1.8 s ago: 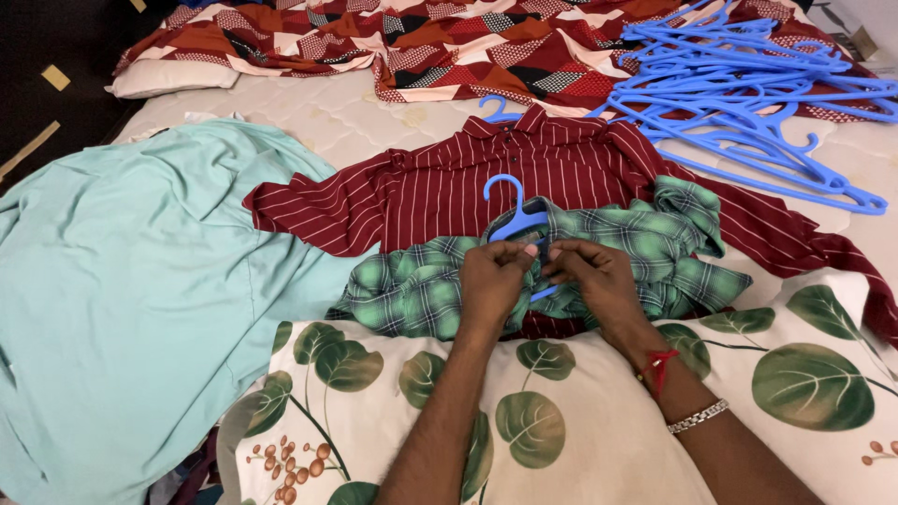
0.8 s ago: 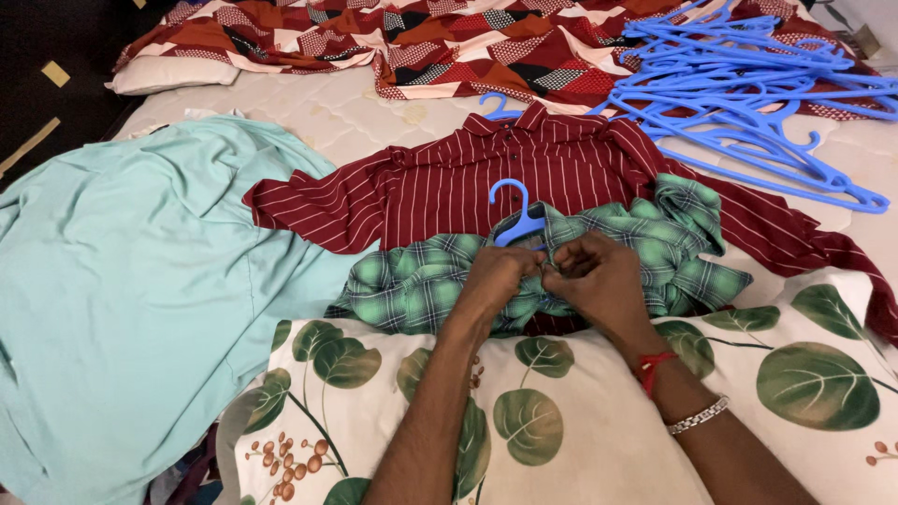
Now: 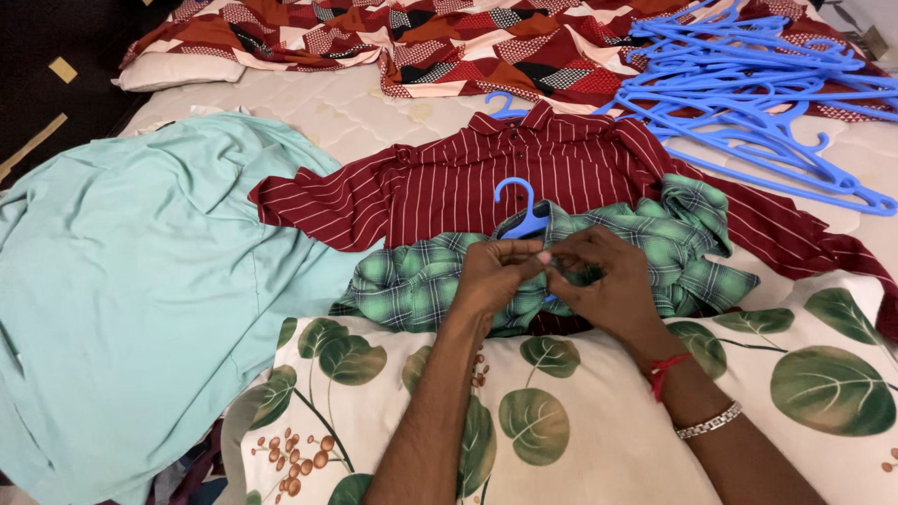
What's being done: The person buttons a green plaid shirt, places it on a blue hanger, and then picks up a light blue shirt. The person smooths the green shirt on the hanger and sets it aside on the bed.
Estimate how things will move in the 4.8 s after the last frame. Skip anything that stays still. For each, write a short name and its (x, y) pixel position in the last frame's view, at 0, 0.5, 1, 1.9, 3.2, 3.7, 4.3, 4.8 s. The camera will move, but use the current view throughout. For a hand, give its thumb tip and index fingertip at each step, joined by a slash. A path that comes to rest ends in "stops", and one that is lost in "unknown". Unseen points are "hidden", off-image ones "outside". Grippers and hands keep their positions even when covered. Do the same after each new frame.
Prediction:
green plaid shirt: (536, 286) (546, 280) (538, 286) (543, 279) (551, 279) (552, 281) (562, 281) (559, 278)
left hand: (548, 261)/(542, 250) (534, 261)/(522, 237) (536, 250)/(530, 243) (537, 255)/(516, 238) (544, 260)/(556, 233) (554, 266)/(557, 241) (550, 263)/(542, 246) (553, 259)/(547, 240)
right hand: (551, 273)/(550, 249) (553, 262)/(547, 244) (538, 277)/(551, 243) (573, 270)/(551, 245) (568, 259)/(568, 240) (566, 257)/(565, 238) (561, 264)/(564, 241) (561, 264)/(569, 250)

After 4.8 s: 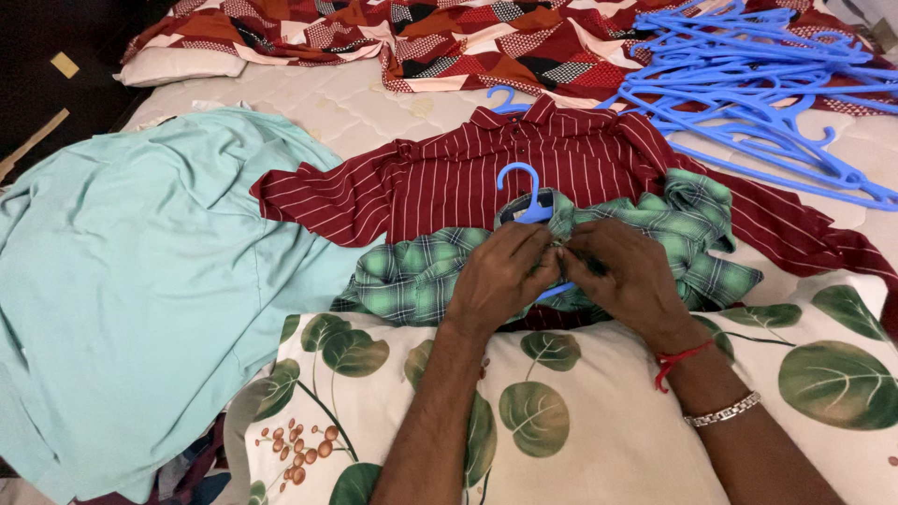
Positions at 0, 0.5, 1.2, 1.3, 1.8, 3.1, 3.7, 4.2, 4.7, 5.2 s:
left hand: (556, 252)/(550, 234) (559, 249)/(563, 239) (549, 247)/(549, 236) (552, 242)/(544, 234) (562, 243)/(554, 230) (561, 253)/(555, 239) (556, 263)/(549, 242) (557, 274)/(557, 254) (514, 230)/(518, 212) (514, 248)/(506, 231)
right hand: (564, 258)/(572, 244) (586, 234)/(581, 234) (579, 241)/(574, 238) (579, 237)/(574, 232) (579, 230)/(572, 228) (574, 266)/(561, 223) (584, 262)/(589, 244) (590, 246)/(596, 238) (591, 228)/(609, 229) (577, 256)/(587, 253)

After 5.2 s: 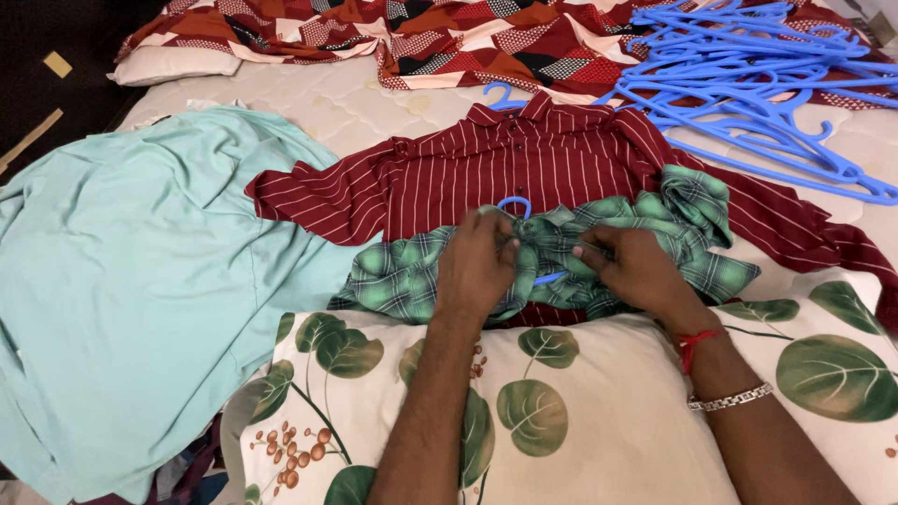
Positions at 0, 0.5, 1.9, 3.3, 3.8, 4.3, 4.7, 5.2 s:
green plaid shirt: (550, 258) (551, 255) (554, 262) (550, 266) (549, 266) (549, 273) (551, 281) (555, 277)
left hand: (513, 245)/(505, 229) (532, 277)/(522, 266) (542, 263)/(535, 245) (545, 250)/(532, 240) (542, 251)/(533, 246) (539, 253)/(549, 251) stops
right hand: (576, 253)/(586, 250) (572, 269)/(584, 267) (568, 262)/(562, 237) (563, 259)/(561, 239) (564, 256)/(563, 236) (552, 259)/(556, 236) (549, 268)/(548, 227) (559, 264)/(557, 224)

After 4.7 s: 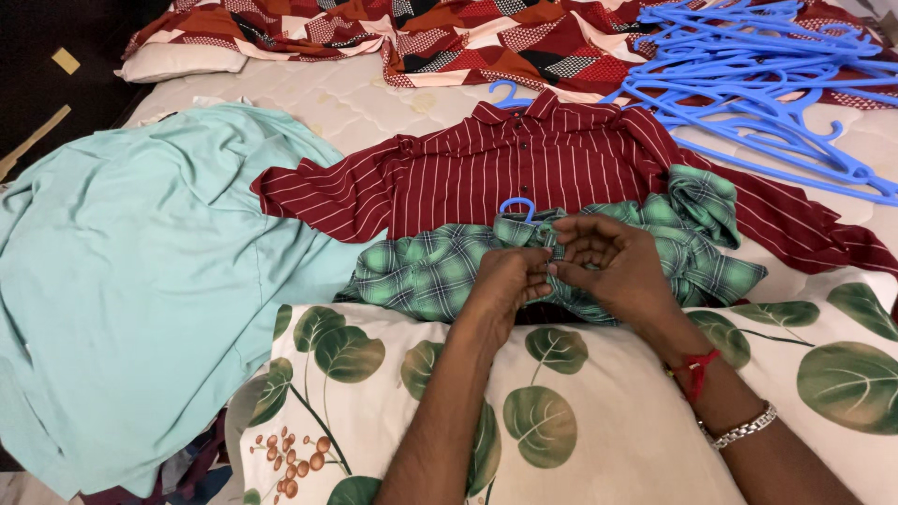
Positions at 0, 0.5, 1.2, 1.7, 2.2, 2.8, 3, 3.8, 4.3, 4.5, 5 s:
green plaid shirt: (557, 283) (561, 280) (561, 277) (563, 275) (563, 273) (559, 271) (557, 273) (561, 271) (564, 266) (561, 260) (557, 234)
blue plastic hanger: (529, 216) (531, 214) (530, 212) (533, 211) (532, 212) (531, 212) (531, 212) (532, 211) (531, 209) (532, 209) (532, 191)
left hand: (547, 250)/(554, 256) (552, 253)/(553, 256) (552, 251)/(552, 249) (554, 249)/(548, 244) (553, 247)/(551, 243) (544, 243)/(549, 240) (546, 247)/(550, 248) (557, 247)/(557, 248) (559, 274)/(566, 203) (568, 289)/(565, 209) (503, 283)/(503, 260)
right hand: (555, 270)/(554, 228) (566, 266)/(564, 225) (561, 259)/(564, 247) (563, 256)/(556, 249) (569, 253)/(560, 249) (563, 249)/(555, 260) (558, 260)/(554, 253) (572, 251)/(563, 258) (569, 247)/(568, 255) (576, 243)/(572, 251) (649, 181)/(636, 190)

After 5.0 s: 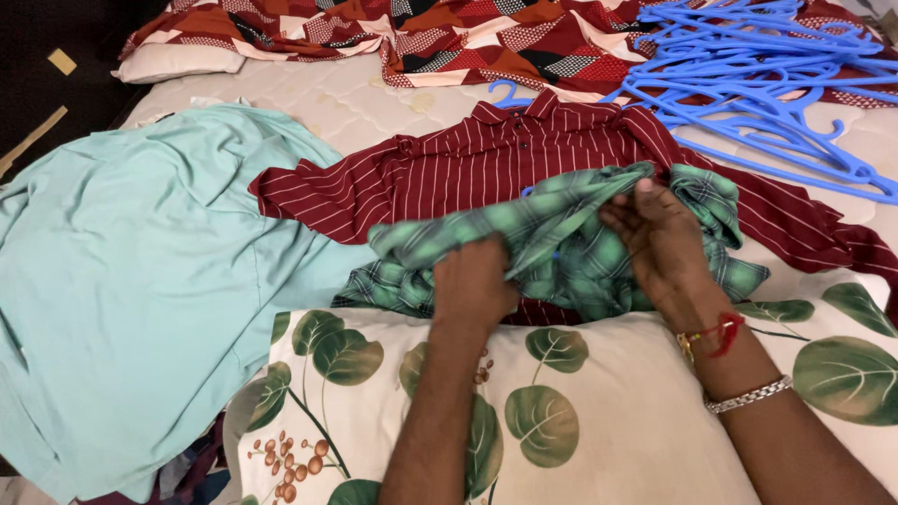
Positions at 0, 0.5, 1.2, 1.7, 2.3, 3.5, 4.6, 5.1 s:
green plaid shirt: (554, 236) (552, 222) (559, 229) (556, 260) (555, 252) (554, 254) (566, 232) (573, 248)
blue plastic hanger: (529, 192) (556, 236) (566, 180) (568, 200) (565, 203) (570, 192) hidden hidden
left hand: (500, 285)/(501, 261) (462, 229)/(452, 193) (612, 274)/(569, 252) (524, 229)/(533, 229) (519, 220)/(520, 199) (541, 240)/(527, 188) (577, 252)/(557, 217) (566, 241)/(570, 245)
right hand: (646, 182)/(632, 191) (668, 174)/(658, 181) (593, 194)/(598, 211) (605, 197)/(601, 213) (639, 215)/(645, 190) (572, 274)/(563, 265) (615, 225)/(580, 189) (615, 248)/(590, 205)

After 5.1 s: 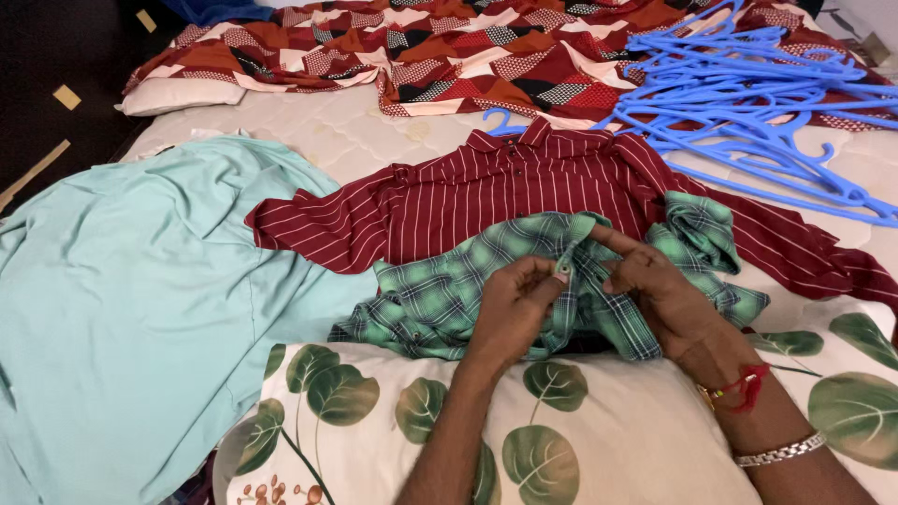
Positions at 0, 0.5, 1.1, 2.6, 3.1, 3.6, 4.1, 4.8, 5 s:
green plaid shirt: (572, 281) (561, 284) (554, 281) (567, 270) (566, 281) (564, 275) (559, 272) (568, 277) (572, 285)
left hand: (566, 275)/(569, 278) (544, 260)/(553, 266) (528, 246)/(542, 257) (567, 281)/(564, 287) (559, 278)/(561, 282) (564, 291)/(559, 286) (565, 283)/(573, 294) stops
right hand: (614, 280)/(588, 237) (622, 291)/(608, 271) (628, 278)/(620, 272) (584, 290)/(583, 286) (590, 289)/(575, 281) (580, 297)/(574, 280) (571, 305)/(572, 282) (582, 303)/(584, 286) (583, 305)/(585, 285)

